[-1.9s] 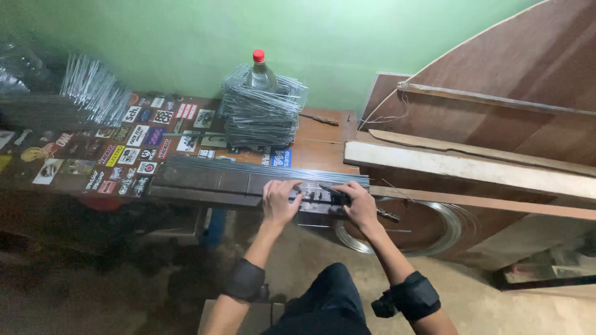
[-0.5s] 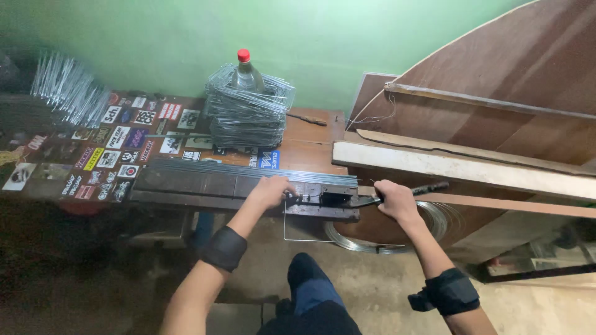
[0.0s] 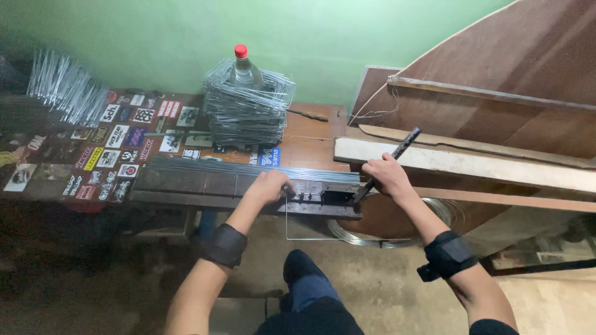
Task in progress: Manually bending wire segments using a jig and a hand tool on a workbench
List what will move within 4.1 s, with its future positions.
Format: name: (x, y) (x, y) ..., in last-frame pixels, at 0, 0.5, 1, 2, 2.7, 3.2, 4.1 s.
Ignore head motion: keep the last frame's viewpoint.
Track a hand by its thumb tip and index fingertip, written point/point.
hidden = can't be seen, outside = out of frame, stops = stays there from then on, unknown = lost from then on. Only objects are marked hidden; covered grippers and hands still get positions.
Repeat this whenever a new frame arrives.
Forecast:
black metal bending tool: (387, 165) (371, 155) (381, 164) (365, 150) (386, 167) (396, 195) (395, 212)
right hand: (380, 180)/(370, 173) (357, 169)/(361, 171) (367, 173)/(365, 174) (353, 166)/(359, 169) (369, 172)/(374, 176) (379, 197)/(383, 195) (372, 212)/(381, 204)

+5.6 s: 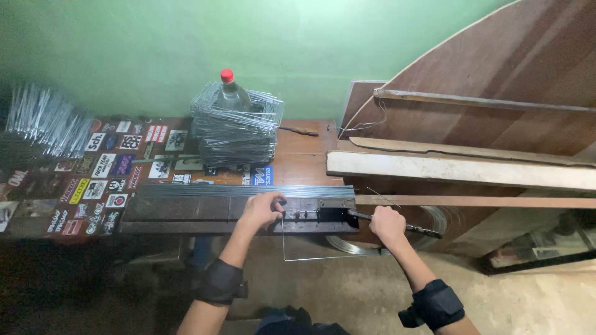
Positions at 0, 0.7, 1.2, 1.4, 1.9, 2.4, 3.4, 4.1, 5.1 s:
black metal bending tool: (395, 223) (375, 236) (371, 248) (376, 240) (374, 205) (364, 208) (383, 218) (385, 216) (375, 175)
thin bent wire frame: (304, 255) (304, 258) (305, 253) (311, 233) (305, 236) (305, 253) stops
left hand: (280, 216)/(284, 200) (278, 217)/(282, 199) (276, 220)/(280, 199) (276, 220)/(280, 199) (277, 218)/(280, 197) (276, 218)/(283, 206) (272, 219)/(291, 211) stops
right hand: (376, 221)/(380, 219) (369, 235)/(364, 232) (352, 254)/(345, 247) (356, 242)/(350, 233) (360, 206)/(348, 199) (347, 214)/(335, 207) (368, 218)/(350, 209) (371, 217)/(350, 208) (361, 185)/(359, 185)

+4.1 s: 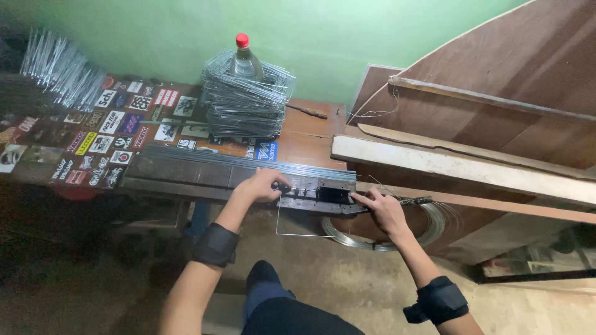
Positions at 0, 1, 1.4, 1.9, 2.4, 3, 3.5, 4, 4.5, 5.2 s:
black metal bending tool: (386, 205) (381, 163) (360, 151) (360, 153) (370, 158) (385, 175) (392, 213) (394, 218) (360, 230) (376, 212)
thin bent wire frame: (302, 233) (297, 233) (297, 234) (298, 235) (298, 234) (311, 232) (311, 228) (313, 227) (311, 228) (323, 193)
left hand: (279, 194)/(288, 188) (275, 191)/(290, 189) (278, 194)/(286, 188) (279, 193)/(287, 187) (278, 192)/(284, 185) (279, 194)/(284, 186) (279, 194)/(286, 185) (280, 193)/(285, 185) (280, 197)/(281, 189) (302, 187)/(290, 182)
right hand: (371, 204)/(352, 194) (366, 172)/(364, 172) (349, 164)/(346, 162) (345, 166)/(349, 168) (358, 169)/(361, 170) (370, 178)/(374, 182) (375, 211)/(379, 206) (378, 219)/(375, 204) (350, 233)/(351, 231) (365, 211)/(354, 198)

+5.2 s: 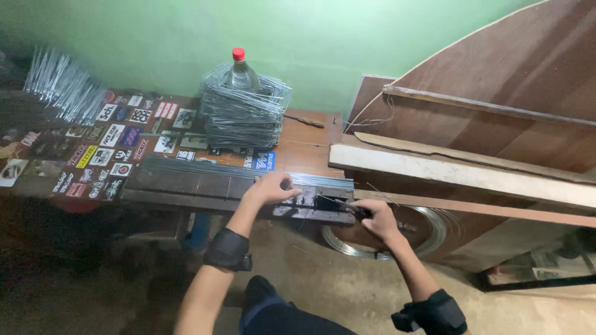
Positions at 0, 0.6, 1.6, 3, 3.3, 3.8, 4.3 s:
black metal bending tool: (374, 218) (366, 196) (366, 249) (357, 153) (364, 158) (366, 163) (382, 186)
thin bent wire frame: (321, 199) (319, 240) stops
left hand: (300, 194)/(288, 189) (297, 204)/(299, 196) (299, 204)/(306, 198) (299, 203)/(305, 196) stops
right hand: (363, 217)/(352, 204) (349, 202)/(340, 193) (344, 240)/(346, 217) (343, 171)/(350, 174) (349, 172)/(355, 176) (353, 176)/(358, 177) (366, 187)/(370, 189)

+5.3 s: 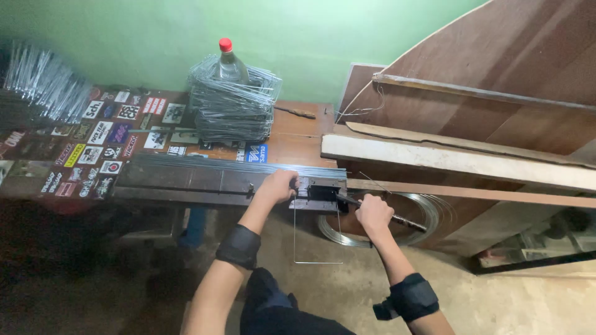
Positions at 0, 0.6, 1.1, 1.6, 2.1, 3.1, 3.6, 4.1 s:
black metal bending tool: (382, 213) (352, 234) (350, 231) (345, 234) (356, 232) (320, 220) (297, 203) (278, 189)
thin bent wire frame: (318, 231) (316, 230) (318, 229) (319, 228) (317, 219) (277, 172) (252, 155) (247, 138)
left hand: (293, 193)/(295, 184) (291, 192)/(294, 184) (292, 193)/(293, 185) (301, 195)/(299, 188) (297, 176)/(298, 173) (249, 159)/(248, 154) (229, 147)/(229, 133) (210, 125)/(221, 116)
right hand: (360, 203)/(367, 205) (338, 229)/(342, 230) (337, 223)/(341, 204) (338, 238)/(343, 210) (345, 232)/(349, 210) (308, 206)/(305, 201) (286, 190)/(283, 187) (269, 193)/(263, 177)

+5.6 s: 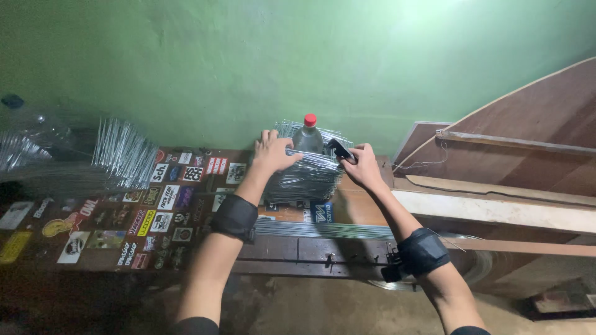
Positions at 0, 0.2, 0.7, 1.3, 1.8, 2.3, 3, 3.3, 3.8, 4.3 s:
black metal bending tool: (346, 154) (346, 154) (349, 157) (350, 158) (396, 200) (397, 224) (389, 219) (386, 215) stops
left hand: (302, 159)/(290, 149) (300, 160)/(286, 145) (298, 158)/(282, 148) (297, 159)/(282, 148) (299, 169)/(287, 123) (256, 225)/(245, 206) (258, 222)/(257, 217) (258, 217)/(258, 212) (261, 216)/(260, 212) (265, 217)/(263, 214)
right hand: (341, 158)/(344, 151) (339, 160)/(354, 165) (338, 172)/(351, 166) (342, 168)/(350, 153) (380, 201)/(379, 187) (383, 229)/(382, 219) (377, 226)/(376, 217) (379, 223)/(379, 212) (380, 225)/(381, 210) (377, 219)/(373, 210)

